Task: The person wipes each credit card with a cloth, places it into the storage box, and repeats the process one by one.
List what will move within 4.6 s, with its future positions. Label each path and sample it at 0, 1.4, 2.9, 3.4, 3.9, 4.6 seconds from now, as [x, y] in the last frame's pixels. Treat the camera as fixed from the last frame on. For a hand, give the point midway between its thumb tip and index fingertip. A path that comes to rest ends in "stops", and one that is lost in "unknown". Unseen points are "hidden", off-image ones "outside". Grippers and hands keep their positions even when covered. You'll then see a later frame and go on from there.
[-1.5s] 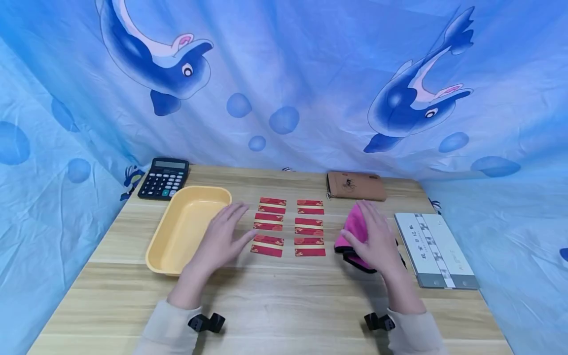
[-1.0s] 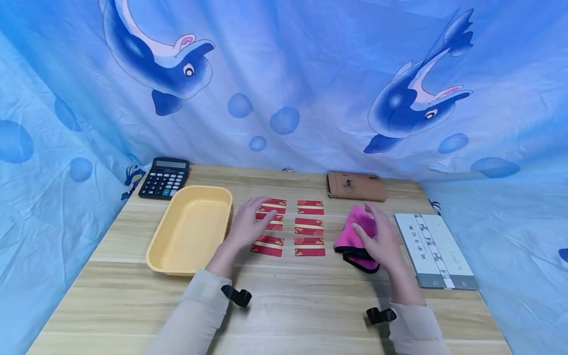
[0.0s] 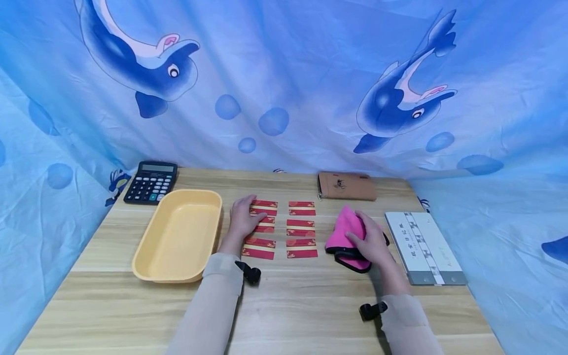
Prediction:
red credit card: [264, 208] [268, 212] [266, 209] [265, 206] [273, 205] [278, 207]
right hand: [349, 222] [346, 222] [345, 223] [344, 221] [341, 217] [336, 218]

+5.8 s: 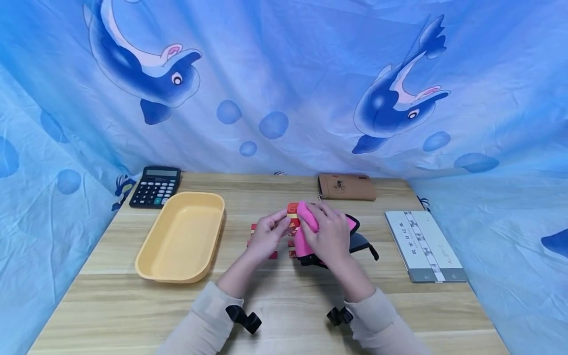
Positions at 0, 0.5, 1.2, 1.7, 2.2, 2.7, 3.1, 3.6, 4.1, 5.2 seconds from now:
pink and gray cloth: [308, 233] [301, 234] [302, 230] [314, 229] [319, 231] [321, 231] [319, 230] [312, 229] [301, 232] [322, 228]
red credit card: [296, 214] [296, 208] [297, 205] [294, 214] [278, 215] [271, 209] [281, 211] [297, 212] [310, 202] [288, 207]
left hand: [285, 214] [284, 213] [287, 215] [275, 216] [271, 210] [269, 204] [271, 210] [285, 213] [287, 213] [272, 210]
right hand: [298, 211] [291, 211] [293, 208] [307, 206] [313, 207] [316, 208] [313, 208] [307, 206] [294, 207] [316, 203]

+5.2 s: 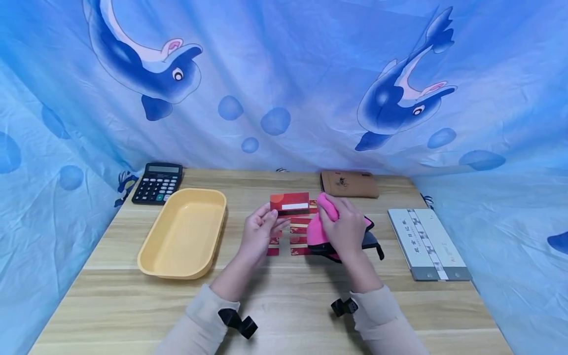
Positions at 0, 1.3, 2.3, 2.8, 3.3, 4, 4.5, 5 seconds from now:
pink and gray cloth: [324, 226] [335, 230] [335, 231] [336, 232] [336, 233] [337, 234] [342, 235] [348, 240]
red credit card: [289, 204] [200, 186] [211, 202] [205, 206] [202, 211] [206, 216] stops
left hand: [274, 207] [178, 187] [190, 205] [186, 207] [187, 209] [189, 206] [231, 190] [286, 198]
right hand: [318, 201] [331, 207] [332, 209] [333, 209] [334, 209] [332, 211] [336, 212] [342, 220]

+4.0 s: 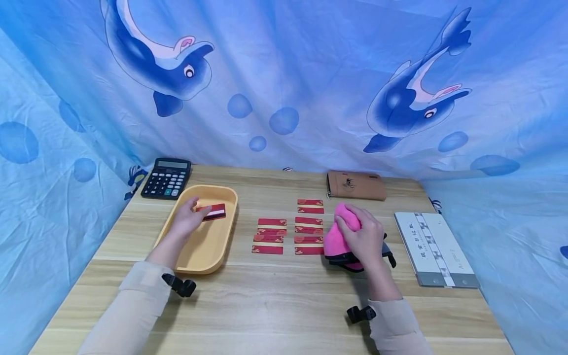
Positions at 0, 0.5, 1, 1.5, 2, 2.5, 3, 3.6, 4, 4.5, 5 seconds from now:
pink and gray cloth: [342, 236] [347, 237] [353, 243] [358, 244] [361, 244] [362, 246] [367, 244] [358, 239] [354, 235] [328, 230] [317, 232]
red credit card: [311, 206] [311, 206] [311, 206] [311, 206] [312, 205] [312, 206] [308, 203] [314, 199] [323, 202] [315, 221] [311, 216]
left hand: [196, 202] [238, 187] [292, 198] [296, 204] [298, 203] [300, 204] [296, 203] [297, 195] [301, 197] [304, 214] [303, 216]
right hand: [338, 212] [342, 214] [348, 222] [354, 223] [359, 222] [360, 224] [367, 222] [355, 218] [350, 212] [322, 208] [312, 210]

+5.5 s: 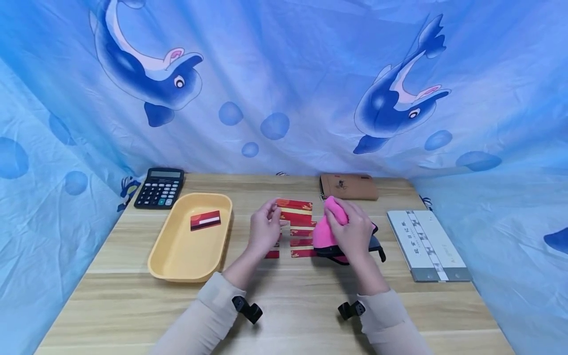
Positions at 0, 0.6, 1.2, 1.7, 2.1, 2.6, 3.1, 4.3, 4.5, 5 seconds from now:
pink and gray cloth: [330, 228] [331, 229] [322, 229] [318, 228] [319, 226] [315, 226] [303, 228] [342, 233] [347, 236] [350, 238]
red credit card: [294, 212] [281, 208] [294, 209] [300, 208] [304, 208] [302, 207] [315, 199] [231, 193] [214, 195] [207, 204]
left hand: [275, 203] [282, 203] [281, 198] [286, 208] [291, 212] [289, 211] [292, 211] [209, 195] [192, 198] [186, 206]
right hand: [327, 205] [328, 207] [318, 207] [313, 206] [311, 204] [308, 204] [297, 204] [341, 210] [346, 211] [350, 213]

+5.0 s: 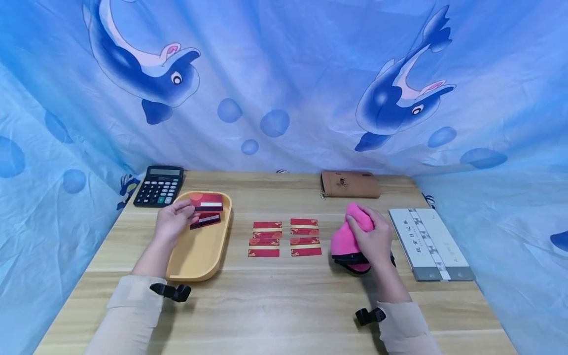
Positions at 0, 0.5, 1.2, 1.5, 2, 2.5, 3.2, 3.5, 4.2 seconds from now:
red credit card: [206, 202] [206, 212] stops
left hand: [185, 204] [185, 214] [184, 210] [190, 196] [242, 194] [264, 211] [259, 226] stops

